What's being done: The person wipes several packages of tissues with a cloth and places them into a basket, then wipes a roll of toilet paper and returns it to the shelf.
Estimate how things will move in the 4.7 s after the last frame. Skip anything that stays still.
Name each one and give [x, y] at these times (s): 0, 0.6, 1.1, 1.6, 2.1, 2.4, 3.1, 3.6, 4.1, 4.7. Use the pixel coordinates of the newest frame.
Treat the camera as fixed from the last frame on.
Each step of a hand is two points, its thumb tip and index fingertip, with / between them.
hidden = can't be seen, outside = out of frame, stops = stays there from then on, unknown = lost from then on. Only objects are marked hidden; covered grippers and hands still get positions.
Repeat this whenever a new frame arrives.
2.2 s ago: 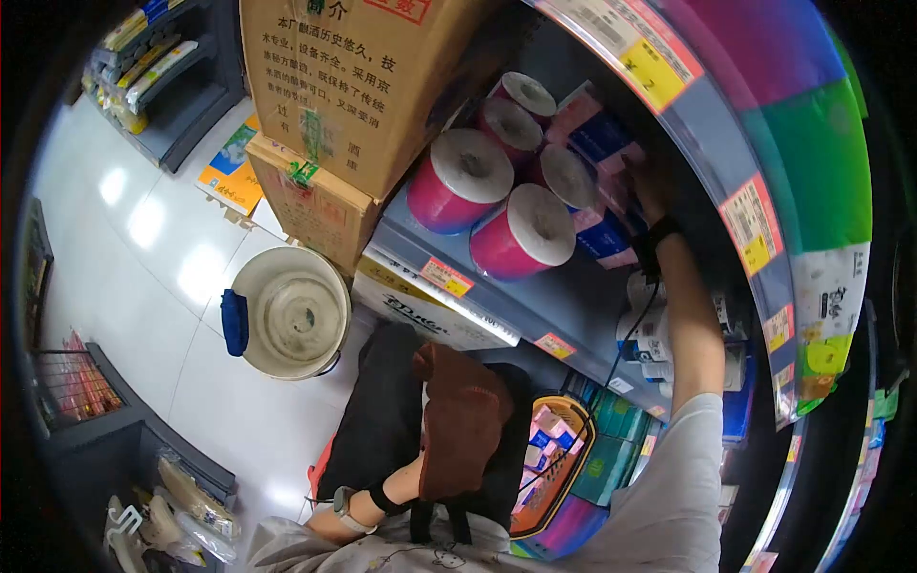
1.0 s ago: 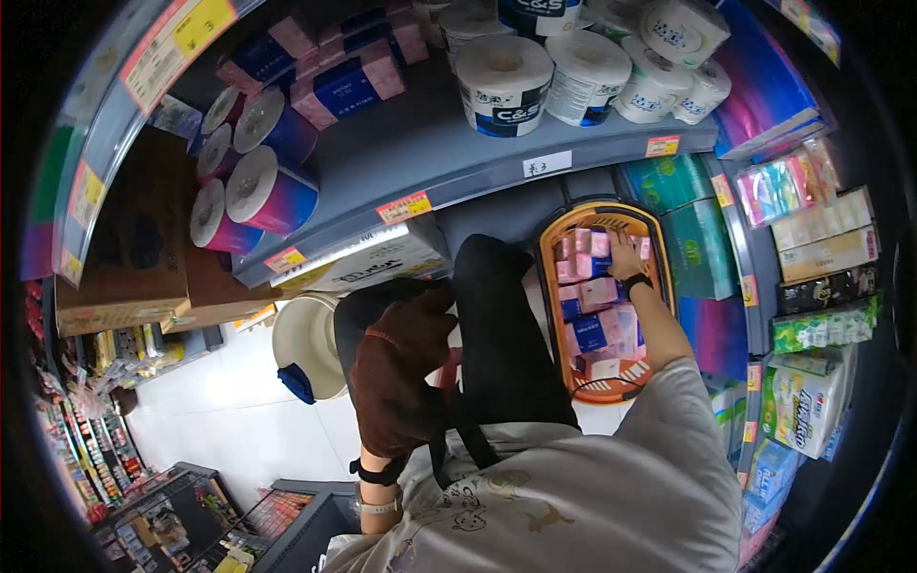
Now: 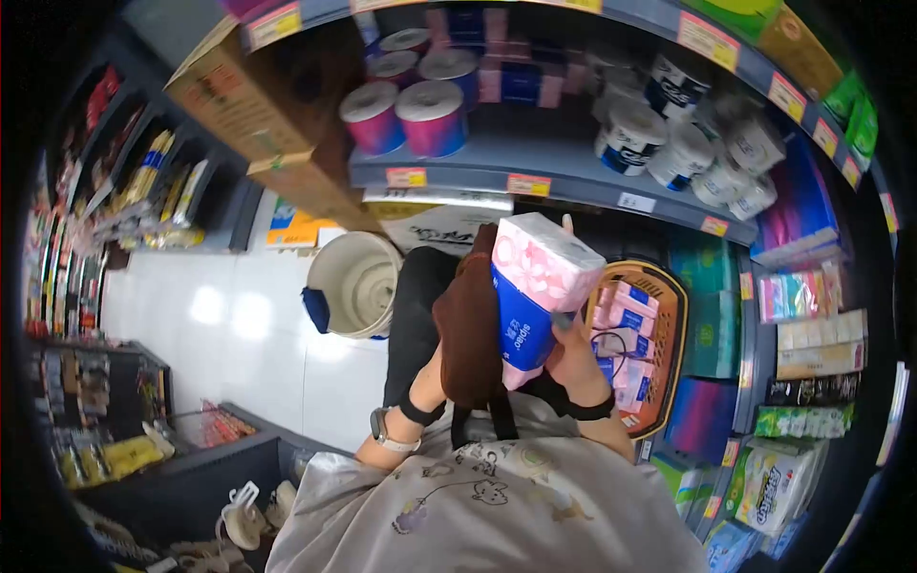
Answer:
brown cloth: [470, 322] [474, 325] [472, 349] [429, 360] [480, 337] [470, 338] [467, 345] [464, 350] [463, 333] [465, 317]
pink and blue tissue pack: [537, 294] [520, 308] [536, 296] [486, 313] [525, 261] [488, 287] [486, 340] [521, 280] [511, 266] [453, 226]
left hand: [495, 298]/[485, 271] [492, 358]/[493, 310] [511, 344]/[496, 290] [471, 341]/[445, 284] [528, 377]/[530, 332] [523, 351]/[519, 305] unknown
right hand: [563, 304]/[548, 271] [514, 331]/[525, 287] [593, 283]/[603, 242] [516, 323]/[503, 284] [546, 260]/[542, 234] [555, 290]/[525, 269] [516, 359]/[501, 315] [545, 306]/[539, 283] [542, 292]/[531, 261] [507, 251]/[522, 208]

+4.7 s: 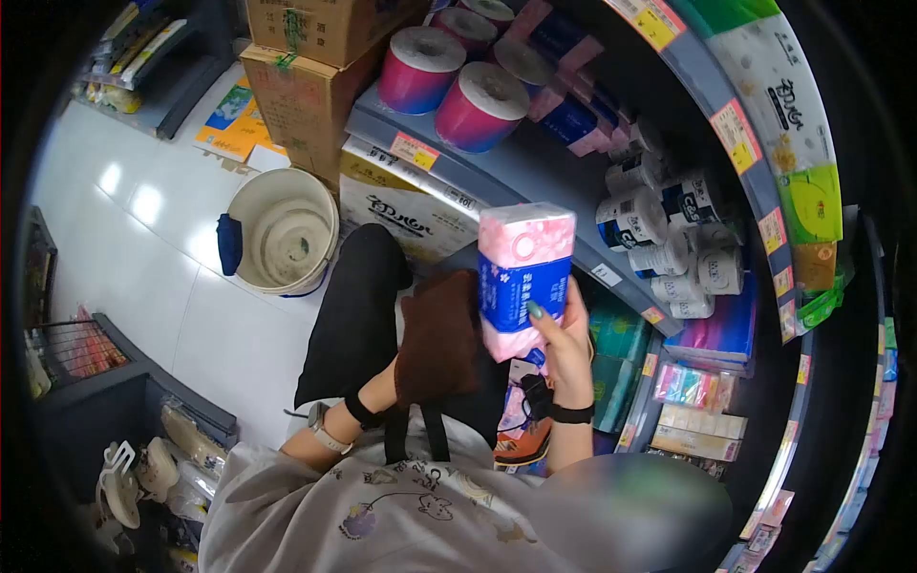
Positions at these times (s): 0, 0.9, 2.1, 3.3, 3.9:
brown cloth: [438, 341] [425, 293] [424, 328] [471, 366] [443, 357]
pink and blue tissue pack: [524, 281] [604, 79] hidden hidden [627, 97]
pink and blue tissue pack: hidden hidden [537, 405] [559, 402] [514, 394]
left hand: [475, 351]/[477, 306] [436, 338]/[450, 314] [448, 381]/[447, 358] [489, 384]/[516, 334] [470, 387]/[485, 354]
right hand: [533, 308]/[553, 265] [624, 93]/[640, 69] [597, 368]/[601, 356] [556, 417]/[560, 397] [492, 426]/[509, 345]

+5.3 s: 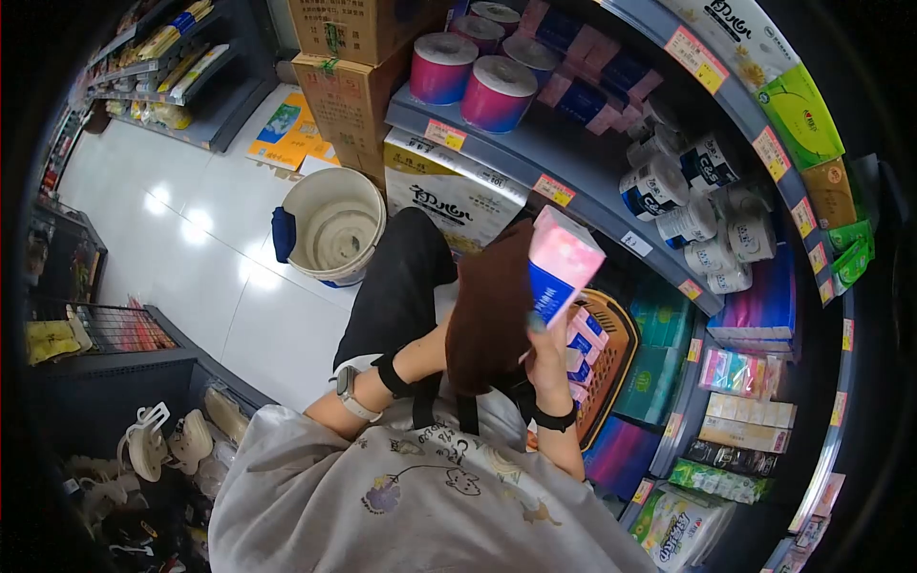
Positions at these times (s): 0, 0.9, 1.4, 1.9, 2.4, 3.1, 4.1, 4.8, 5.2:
brown cloth: [490, 308] [483, 289] [515, 295] [469, 296] [452, 257] [475, 231] [455, 220] [472, 256] [456, 261]
pink and blue tissue pack: [559, 268] [534, 301] [590, 278] [576, 280] [550, 267] [556, 19] [553, 32] stops
left hand: [514, 332]/[530, 299] [482, 306]/[481, 231] [535, 351]/[522, 257] [515, 320]/[530, 261] [469, 266]/[466, 225] [479, 266]/[484, 229] [457, 244]/[463, 217] [466, 294]/[475, 243] [451, 274]/[438, 238]
right hand: [527, 317]/[545, 276] [504, 331]/[495, 301] [608, 314]/[596, 283] [626, 318]/[607, 276] [579, 283]/[590, 231] [583, 36]/[610, 23] [587, 45]/[591, 32] [653, 196]/[667, 173] [608, 385]/[620, 380]

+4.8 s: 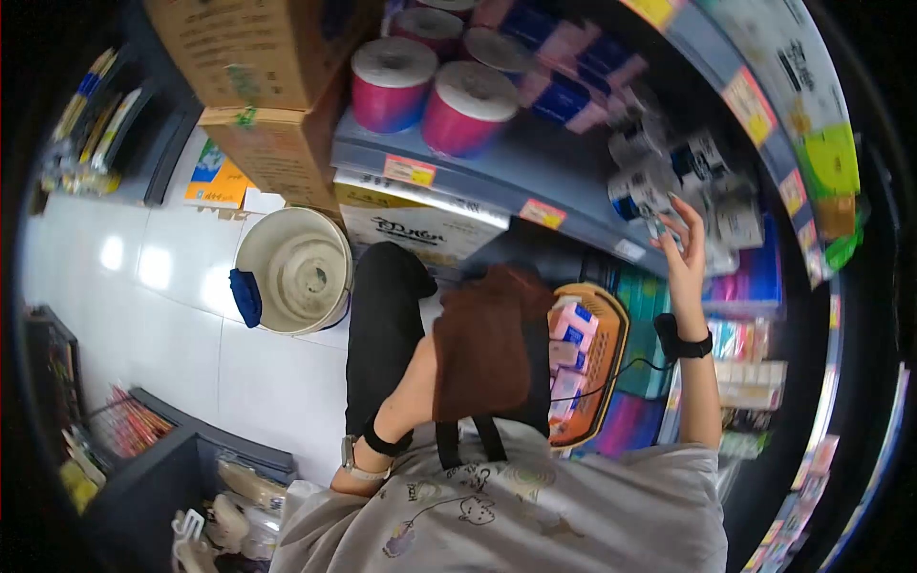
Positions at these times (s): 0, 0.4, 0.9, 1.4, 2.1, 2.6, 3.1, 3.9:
brown cloth: [484, 344] [465, 346] [412, 307] [335, 338] [532, 376] [561, 395] [475, 365] [470, 428]
pink and blue tissue pack: hidden [576, 357] [566, 356] [617, 356] [656, 392] [644, 392] [603, 415] [565, 387]
left hand: [487, 387]/[485, 328] [465, 367]/[438, 323] [391, 365]/[377, 341] [437, 384]/[419, 340] [530, 411]/[544, 366] [570, 431]/[599, 402] [510, 364]/[523, 327] [514, 442]/[493, 366]
right hand: [665, 234]/[679, 203] [611, 380]/[620, 371] [569, 355]/[572, 343] [617, 366]/[630, 358] [675, 409]/[686, 328] [670, 439]/[643, 363] [621, 463]/[623, 399] [569, 417]/[569, 354]

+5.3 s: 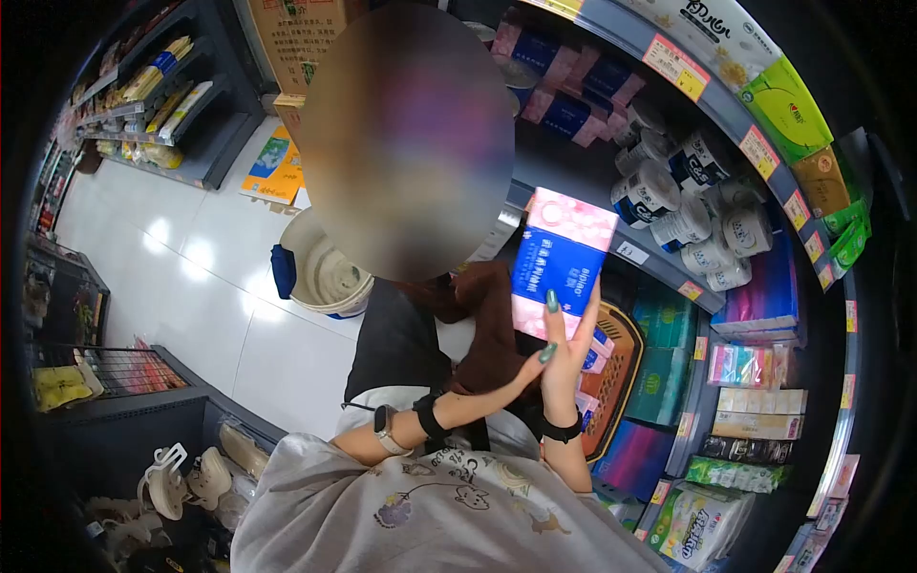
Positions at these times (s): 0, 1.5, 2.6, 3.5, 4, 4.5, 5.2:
brown cloth: [484, 327] [412, 253] [505, 280] [540, 285] [533, 320] [492, 309] [483, 298]
pink and blue tissue pack: [562, 266] [598, 86] hidden hidden [604, 89] stops
pink and blue tissue pack: hidden hidden [588, 353] [599, 349] [624, 299] [567, 334] [568, 288]
left hand: [539, 339]/[519, 293] [453, 256]/[445, 230] [526, 292]/[520, 287] [561, 334]/[556, 313] [567, 397]/[577, 351] [546, 399]/[546, 331] [526, 336]/[529, 306]
right hand: [552, 303]/[591, 273] [609, 92]/[617, 71] [577, 366]/[591, 342] [604, 359]/[615, 353] [662, 365]/[631, 305] [557, 375]/[564, 338] [585, 303]/[569, 280]

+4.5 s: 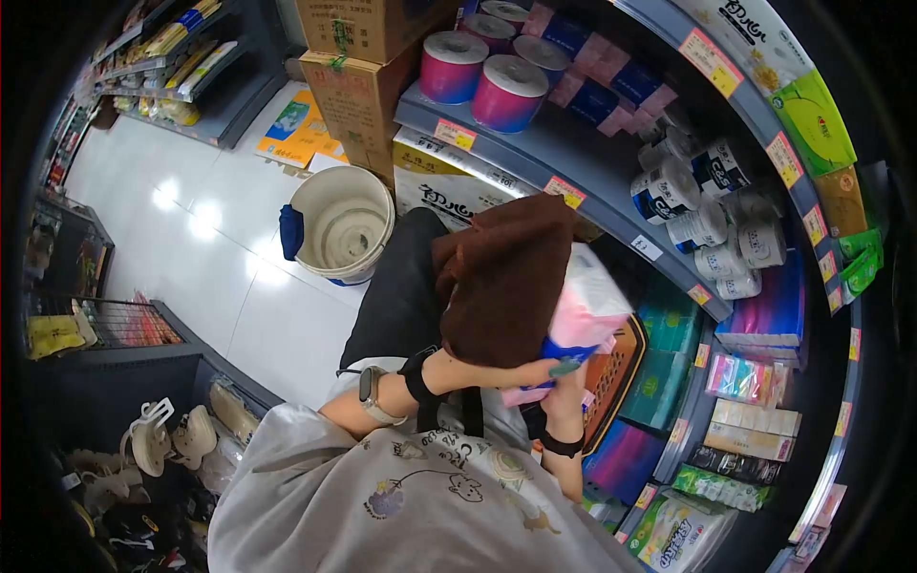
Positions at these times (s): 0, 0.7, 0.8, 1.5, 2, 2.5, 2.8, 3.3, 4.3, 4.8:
brown cloth: [504, 279] [495, 267] [492, 265] [489, 258] [467, 267] [472, 268] [445, 271] [454, 253] [446, 231] [437, 214]
pink and blue tissue pack: [576, 318] [583, 268] [574, 263] [554, 289] [533, 282] [559, 256] [513, 254] [548, 226] [608, 2] outside
left hand: [550, 380]/[558, 308] [537, 310]/[542, 282] [521, 312]/[536, 290] [521, 323]/[535, 332] [518, 286]/[546, 288] [515, 278]/[527, 275] [501, 254]/[519, 252] [501, 278]/[513, 277] [481, 246]/[491, 229] [471, 226]/[476, 207]
right hand: [562, 359]/[572, 322] [599, 287]/[584, 263] [596, 283]/[575, 259] [564, 326]/[548, 285] [536, 319]/[551, 272] [539, 286]/[608, 245] [543, 286]/[575, 240] [578, 236]/[620, 222] [641, 20]/[647, 15] outside

